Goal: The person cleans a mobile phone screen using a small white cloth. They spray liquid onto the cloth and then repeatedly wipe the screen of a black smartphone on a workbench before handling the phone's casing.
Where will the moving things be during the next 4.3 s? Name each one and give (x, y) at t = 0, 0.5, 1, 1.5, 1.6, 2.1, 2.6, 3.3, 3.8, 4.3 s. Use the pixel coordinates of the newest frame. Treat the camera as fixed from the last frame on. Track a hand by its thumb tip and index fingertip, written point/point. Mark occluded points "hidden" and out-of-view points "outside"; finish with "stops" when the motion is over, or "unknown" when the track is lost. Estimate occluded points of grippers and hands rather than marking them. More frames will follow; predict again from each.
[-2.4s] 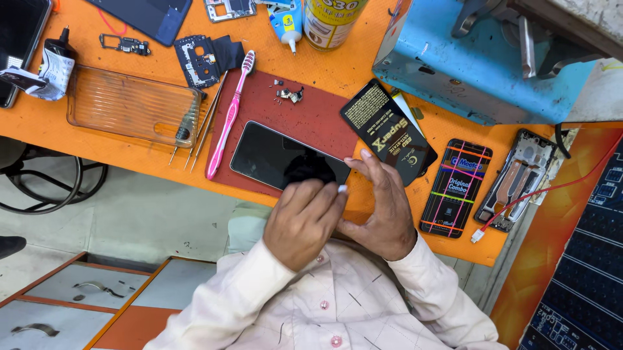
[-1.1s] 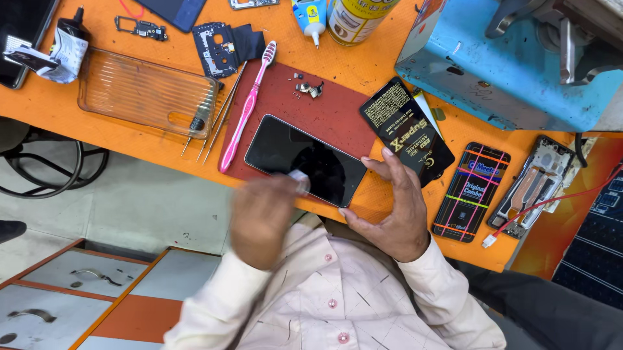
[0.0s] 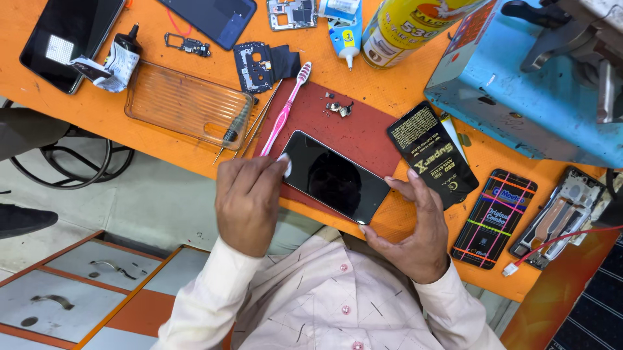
small crumpled white wipe: (285, 164) (300, 137) (374, 170) (392, 199) (385, 230) (367, 263) (328, 194) (330, 185) (345, 197) (322, 186)
left hand: (282, 167)/(288, 151) (290, 152)/(296, 135) (363, 191)/(368, 168) (374, 215)/(381, 195) (371, 227)/(379, 213) (362, 274)/(366, 252) (327, 202)/(322, 191) (333, 205)/(338, 188) (344, 206)/(342, 194) (326, 193)/(321, 191)
right hand: (366, 226)/(414, 170) (367, 226)/(414, 170) (368, 224)/(417, 168) (371, 226)/(427, 170) (373, 231)/(431, 175) (374, 265)/(381, 254) (371, 228)/(386, 210) (372, 226)/(394, 205) (371, 223)/(408, 180) (370, 224)/(408, 182)

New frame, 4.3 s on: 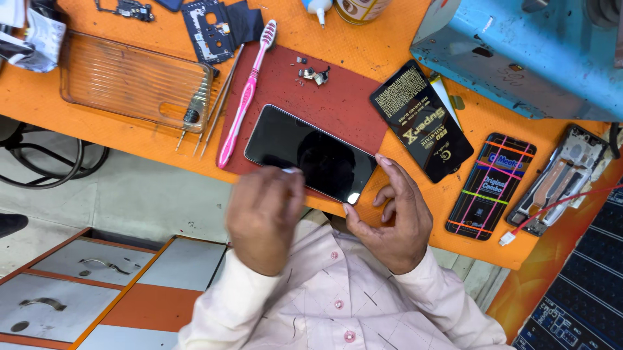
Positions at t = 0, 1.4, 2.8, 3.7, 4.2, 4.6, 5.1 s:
black smartphone: (311, 155) (315, 160) (353, 154) (320, 173) (320, 171) (324, 171) (333, 164)
small crumpled white wipe: (291, 171) hidden (355, 116) (311, 155) (310, 156) (311, 158) (322, 140)
left hand: (297, 178)/(290, 177) (292, 146)/(295, 132) (356, 155)/(365, 123) (313, 170)/(316, 154) (313, 171)/(315, 154) (305, 187)/(315, 156) (320, 174)/(331, 136)
right hand: (350, 207)/(386, 158) (361, 194)/(400, 145) (340, 208)/(343, 192) (337, 194)/(366, 145) (336, 194)/(365, 144) (341, 197)/(363, 161) (334, 204)/(339, 183)

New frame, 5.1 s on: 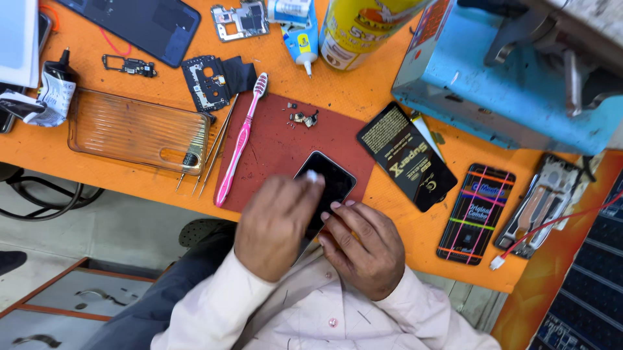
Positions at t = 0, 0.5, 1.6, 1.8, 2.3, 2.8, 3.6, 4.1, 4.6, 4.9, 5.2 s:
black smartphone: (323, 196) (306, 208) (311, 199) (317, 201) (325, 200) (326, 201) (342, 208) (385, 205) (368, 192) (352, 213) (349, 218)
small crumpled white wipe: (311, 176) (275, 202) (247, 222) (259, 212) (275, 204) (295, 207) hidden hidden hidden hidden hidden
left hand: (310, 207)/(320, 173) (270, 225)/(281, 201) (244, 233)/(239, 220) (262, 226)/(258, 213) (281, 226)/(286, 203) (282, 191)/(280, 180) (329, 213)/(309, 166) (335, 240)/(362, 182) (375, 243)/(354, 181) (372, 214)/(346, 195) (303, 182)/(286, 145)
right hand: (325, 234)/(329, 215) (324, 234)/(328, 214) (300, 228)/(312, 170) (323, 234)/(343, 174) (363, 236)/(389, 178) (364, 236)/(396, 175) (369, 245)/(399, 188) (381, 235)/(405, 168) (378, 206)/(383, 171) (390, 197)/(390, 171) (383, 199)/(385, 167)

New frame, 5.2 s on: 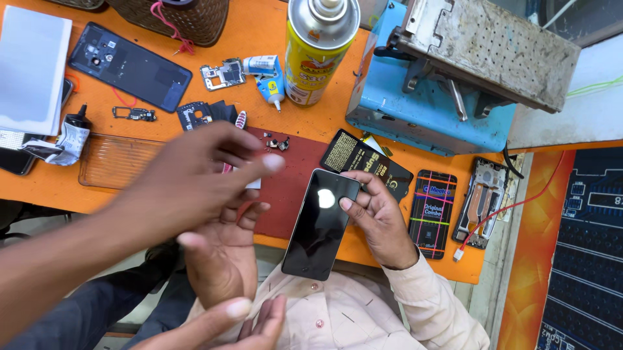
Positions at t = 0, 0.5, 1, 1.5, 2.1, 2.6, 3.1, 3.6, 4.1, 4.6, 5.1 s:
black smartphone: (320, 225) (306, 233) (301, 216) (304, 212) (300, 215) (291, 215) (294, 214) stops
left hand: (271, 186)/(258, 166) (252, 202)/(304, 168) (273, 187)/(309, 157) (272, 188)/(313, 160) (272, 195)/(315, 165) (263, 195)/(313, 164) (261, 198)/(311, 165) (264, 197)/(312, 164) (273, 207)/(316, 167) stops
right hand: (345, 203)/(343, 179) (321, 210)/(317, 181) (323, 182)/(329, 165) (324, 177)/(330, 162) (318, 185)/(319, 174) (295, 193)/(294, 180) (302, 200)/(303, 188) (324, 177)/(328, 167) stops

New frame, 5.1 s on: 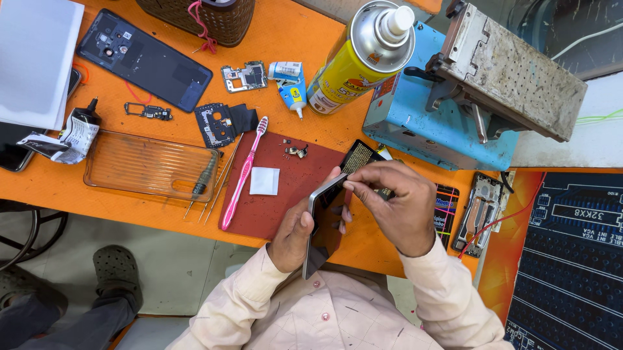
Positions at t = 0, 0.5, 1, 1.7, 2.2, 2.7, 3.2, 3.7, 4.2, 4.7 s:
black smartphone: (325, 225) (325, 224) (325, 226) (321, 225) (317, 225) (304, 211) (309, 211) (311, 213) (316, 210) (319, 216)
clear screen film: hidden hidden hidden (322, 222) (319, 241) hidden hidden hidden hidden hidden
left hand: (304, 215)/(340, 175) (303, 213)/(338, 173) (304, 214)/(339, 174) (294, 202)/(330, 169) (284, 193)/(325, 164) (267, 177)/(307, 149) (269, 177)/(311, 148) (275, 179)/(317, 150) (280, 179)/(318, 149) (303, 172)/(337, 165)
right hand: (352, 182)/(357, 175) (350, 182)/(355, 175) (350, 186)/(355, 178) (345, 193)/(361, 179) (350, 250)/(375, 254) outside outside (467, 280)/(463, 275) (380, 245)/(375, 244) (411, 272)/(385, 270)

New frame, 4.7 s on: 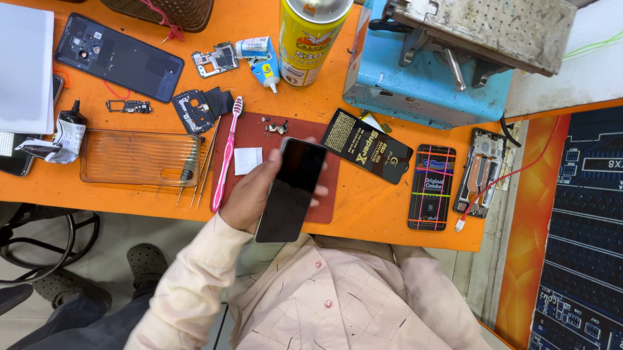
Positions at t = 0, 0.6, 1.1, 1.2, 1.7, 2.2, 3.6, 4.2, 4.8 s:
black smartphone: (290, 191) (309, 195) (298, 189) (295, 189) (294, 193) (272, 212) (293, 236) stops
square white cloth: (248, 160) (248, 160) (248, 160) (248, 160) (247, 160) (245, 179) (295, 176) (310, 179) (294, 154)
left hand: (266, 147)/(305, 138) (351, 187)/(337, 178) (239, 163)/(240, 146) (233, 173)/(236, 158) (236, 180)/(230, 170) (220, 182)/(231, 186) (272, 197)/(282, 185) (286, 205)/(297, 190) (288, 180)/(283, 170)
right hand: (397, 239)/(374, 240) (372, 267)/(375, 234) (337, 222)/(350, 165) (337, 220)/(349, 165) (338, 224)/(355, 170) (318, 232)/(331, 173) (313, 186)/(306, 171) (319, 188)/(313, 176) (305, 192)/(299, 161)

